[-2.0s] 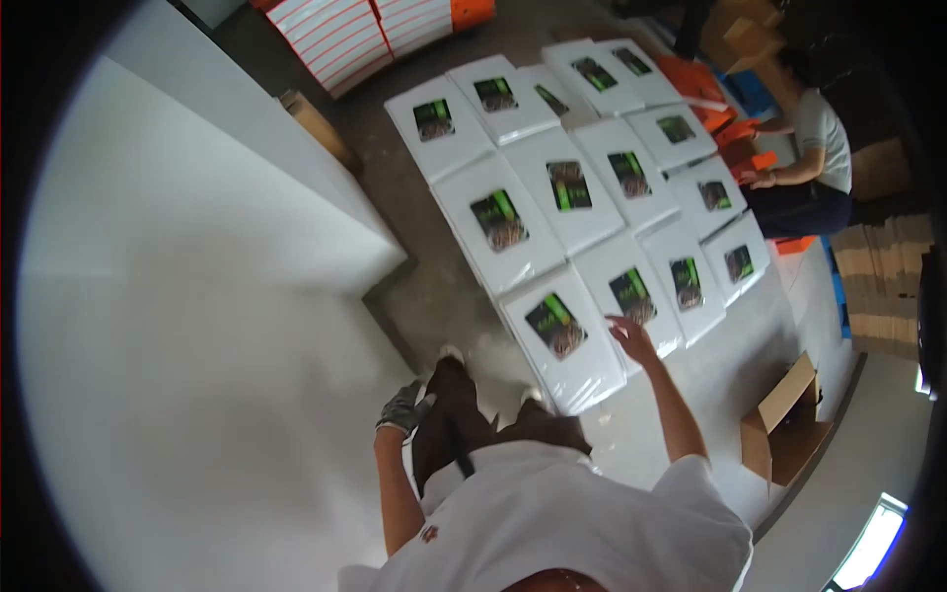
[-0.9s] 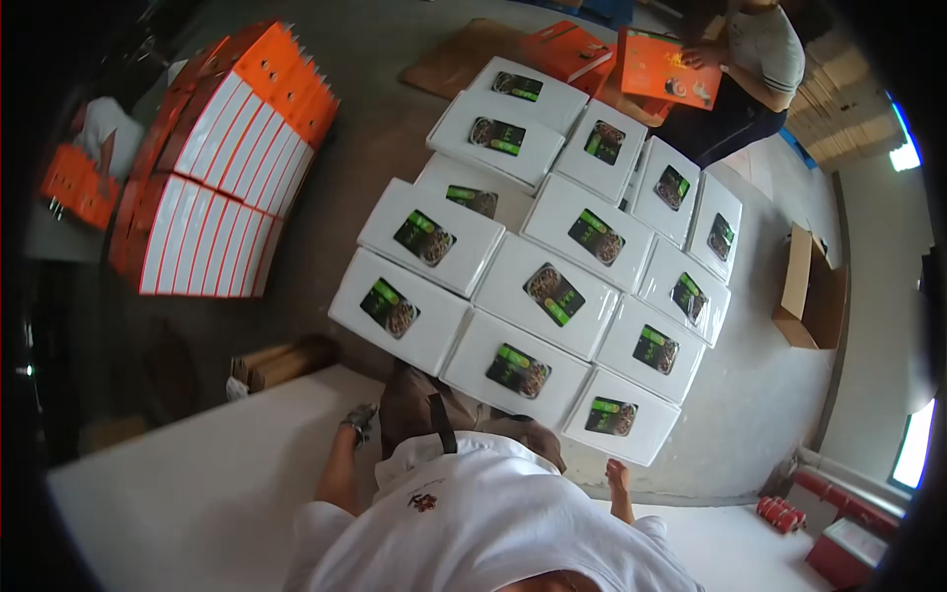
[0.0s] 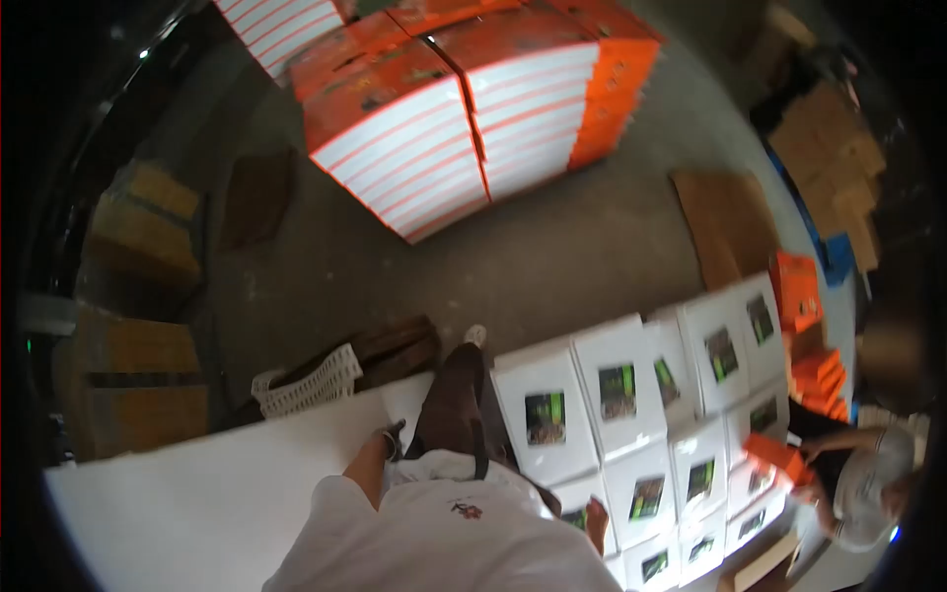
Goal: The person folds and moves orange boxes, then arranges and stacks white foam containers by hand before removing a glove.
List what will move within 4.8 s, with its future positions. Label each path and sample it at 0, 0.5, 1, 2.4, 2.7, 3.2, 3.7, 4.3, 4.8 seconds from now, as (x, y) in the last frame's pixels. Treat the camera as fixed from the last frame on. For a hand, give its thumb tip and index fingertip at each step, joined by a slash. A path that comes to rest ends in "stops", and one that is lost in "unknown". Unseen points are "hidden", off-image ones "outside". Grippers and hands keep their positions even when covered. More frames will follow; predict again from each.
white foam box with green label: (759, 323) (759, 323) (759, 323) (759, 323) (759, 323) (759, 323) (759, 323) (758, 328) (735, 348)
white foam box with green label: (718, 355) (718, 355) (718, 355) (695, 375) (679, 370) (674, 365) (694, 375) stops
left hand: (408, 425)/(412, 439) (346, 314)/(345, 322) (565, 159)/(561, 155) (704, 329)/(708, 337) (701, 350)/(703, 351) (698, 341)/(701, 344) (718, 345)/(728, 351) (769, 319)/(765, 319) (751, 329)/(750, 336)
right hand: (588, 504)/(592, 496) (574, 398)/(585, 392) (546, 377)/(571, 381) (668, 334)/(662, 352) (578, 338)/(574, 341) (483, 398)/(466, 402) (580, 399)/(572, 415) (758, 321)/(745, 335) (757, 305)/(766, 324)

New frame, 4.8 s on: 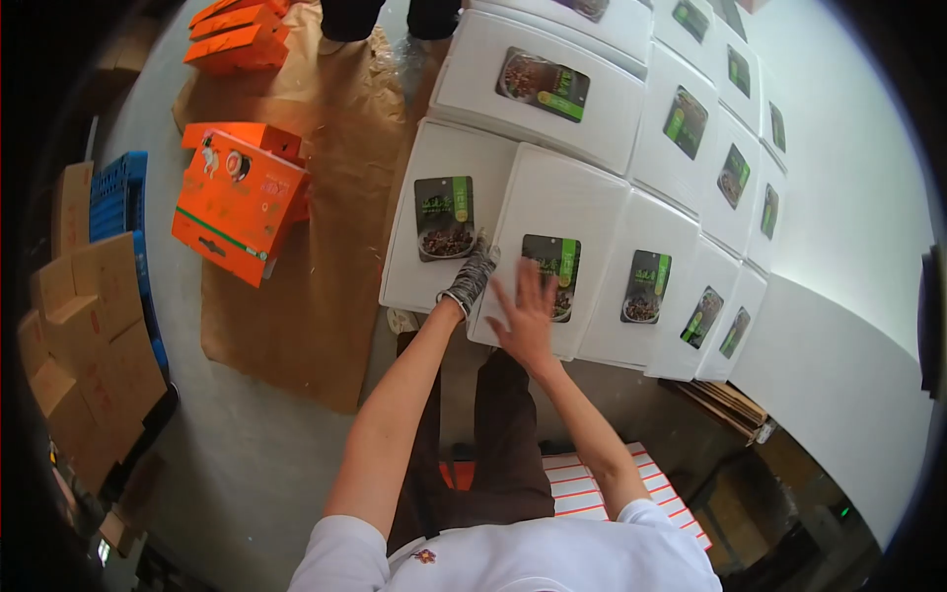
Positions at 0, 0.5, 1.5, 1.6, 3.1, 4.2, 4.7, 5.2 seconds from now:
white foam box with green label: (552, 255) (556, 234) stops
orange gift box with handle: hidden hidden (166, 201) (166, 201) (208, 242) (324, 484) (662, 396) (650, 360)
left hand: (492, 257)/(482, 233) (354, 384)/(359, 374) (328, 458)/(338, 451) (346, 465)/(355, 461) (299, 368)/(296, 373) (344, 464)/(307, 403) (576, 396)/(589, 336) (613, 348)/(643, 309)
right hand: (497, 320)/(502, 279) (580, 195)/(613, 184) (282, 247)/(272, 258) (275, 230)/(272, 235) (237, 242)/(224, 231) (318, 470)/(309, 460) (606, 390)/(609, 387) (684, 304)/(676, 277)

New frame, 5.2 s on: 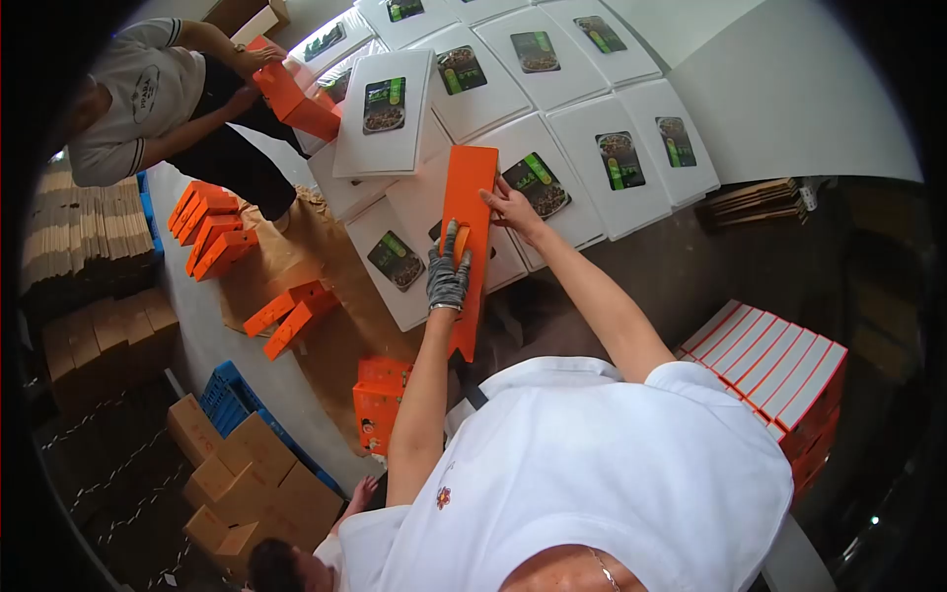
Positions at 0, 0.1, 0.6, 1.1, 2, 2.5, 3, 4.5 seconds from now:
orange gift box with handle: (466, 244) (465, 245) (454, 248) (465, 257) (460, 251) (462, 249) (461, 254) (434, 298)
left hand: (467, 254)/(453, 223) (461, 251)/(451, 221) (443, 239)/(437, 210) (458, 246)/(456, 215) (471, 270)/(440, 214) (483, 221)/(448, 169) (445, 219)/(443, 209) (383, 326)/(361, 306)
right hand: (484, 193)/(492, 178) (481, 195)/(487, 174) (494, 283)/(506, 267) (483, 308)/(481, 280) (485, 304)/(483, 279) (491, 310)/(485, 283) (462, 267)/(446, 258) (461, 258)/(426, 268)

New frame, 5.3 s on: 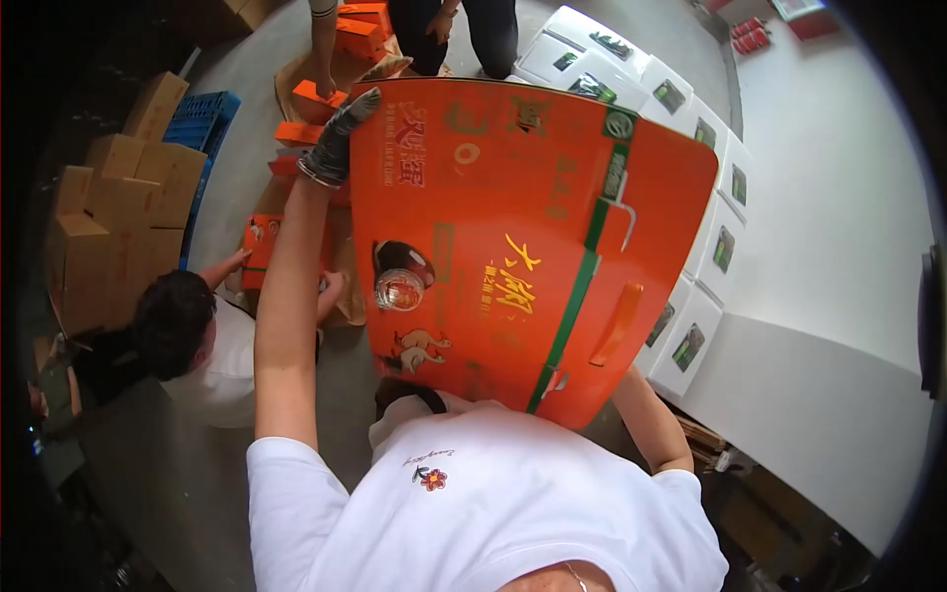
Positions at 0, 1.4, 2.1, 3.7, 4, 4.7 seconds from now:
white foam box with green label: (541, 209) (541, 209) (541, 209) (541, 209) (546, 234) (546, 234)
white foam box with green label: hidden (488, 219) (471, 218) (459, 233) (449, 231) (441, 225)
orange gift box with handle: (518, 252) (304, 246) (305, 223) hidden hidden hidden
left hand: (327, 247)/(345, 227) (223, 301)/(204, 304) (299, 262)/(266, 261) (419, 202)/(417, 204) (424, 178)/(424, 187) (431, 196)/(428, 185)
right hand: (579, 305)/(578, 286) (520, 191)/(530, 197) (496, 202)/(496, 202) (574, 239)/(584, 235) (557, 279)/(576, 275) (548, 288)/(572, 282)

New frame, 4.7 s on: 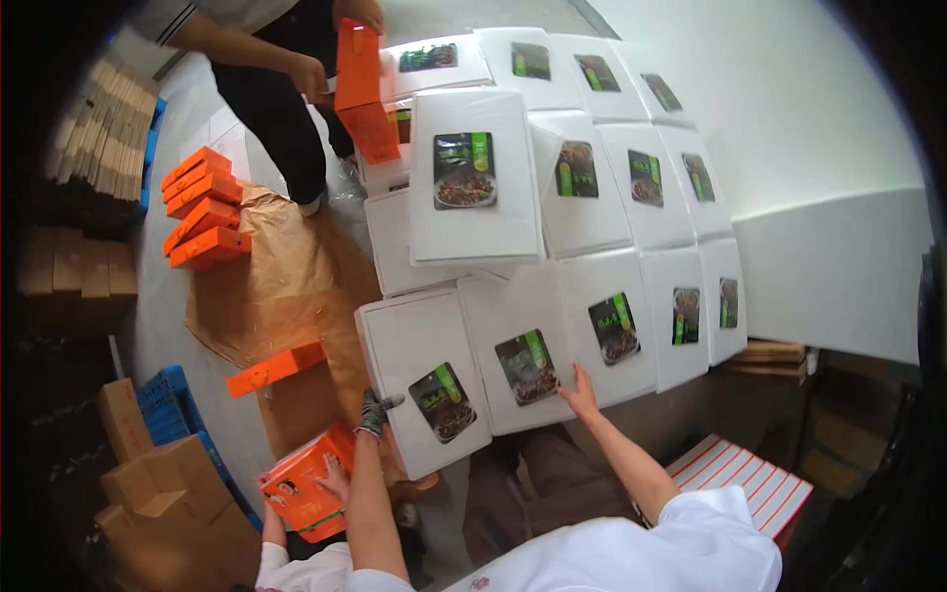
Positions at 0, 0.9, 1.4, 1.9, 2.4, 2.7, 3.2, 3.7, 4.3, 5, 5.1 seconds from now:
white foam box with green label: (522, 352) (494, 360) (494, 440) (482, 447) (501, 435) (502, 415) (500, 415) (499, 415) (504, 456) (498, 455) (495, 443)
white foam box with green label: (426, 382) (364, 413) (397, 370) (479, 336) (497, 334) (492, 324) (473, 317) stops
left hand: (397, 398)/(385, 385) (343, 431)/(317, 403) (384, 390)/(365, 348) (479, 331)/(485, 289) (494, 372)/(518, 343) (499, 377)/(528, 345) (415, 380)/(396, 378) (416, 375)/(411, 375) (423, 419)/(419, 414) (403, 421)/(403, 412) (402, 405)/(400, 394)
right hand: (560, 391)/(577, 364) (522, 403)/(534, 397) (501, 494)/(512, 485) (471, 501)/(476, 488) (472, 486)/(486, 475) (466, 464)/(475, 449) (504, 452)/(507, 444) (492, 458)/(491, 449) (509, 494)/(498, 484) (496, 494)/(488, 487) (492, 481)/(486, 473)

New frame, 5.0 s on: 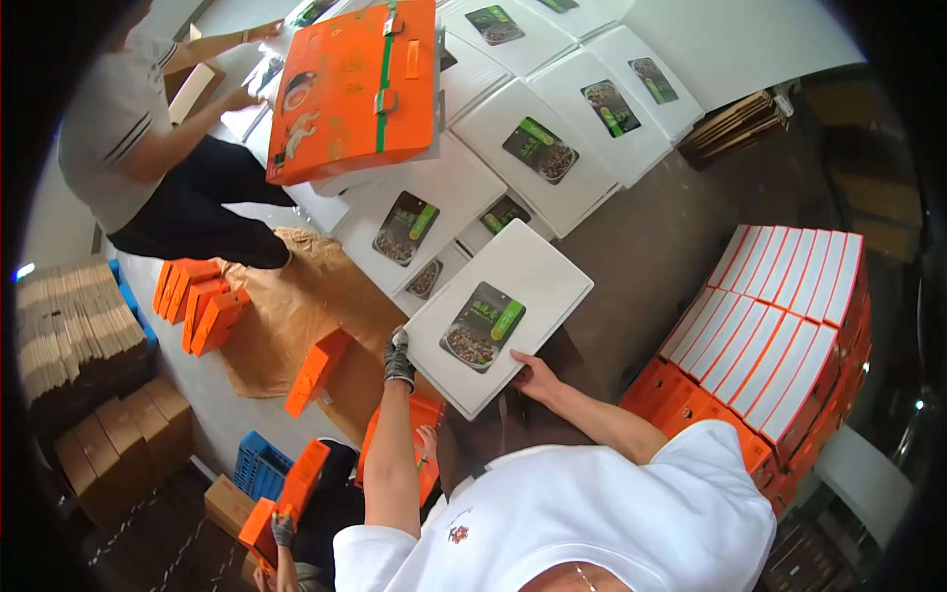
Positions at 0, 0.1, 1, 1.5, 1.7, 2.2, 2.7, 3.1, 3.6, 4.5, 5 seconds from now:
white foam box with green label: (497, 315) (493, 302) (459, 254) (428, 220) (416, 227) (426, 225) (427, 250) (440, 227) stops
white foam box with green label: (419, 216) (419, 216) (419, 216) (420, 217) (418, 218) (419, 218) (405, 212) (390, 182) stops
white foam box with green label: (334, 120) (334, 120) (334, 120) (334, 120) (334, 120) (334, 120) (334, 120) (334, 120) (336, 123) (425, 263) (423, 266)
left hand: (402, 331)/(402, 326) (396, 319)/(393, 312) (386, 286)/(402, 295) (352, 270)/(373, 261) (378, 275)/(387, 273) (387, 283)/(399, 278) (371, 289)/(390, 279) (305, 218)/(315, 219) (322, 166)/(326, 169) (426, 319)/(426, 326) (392, 283)/(381, 294)
right hand: (514, 352)/(508, 352) (507, 343)/(502, 340) (499, 327)/(494, 322) (520, 304)/(515, 303) (518, 308)/(516, 303) (519, 304)/(516, 302) (523, 290)/(518, 289) (524, 301)/(524, 311) (393, 102)/(399, 112) (498, 279)/(494, 258) (382, 142)/(405, 145)

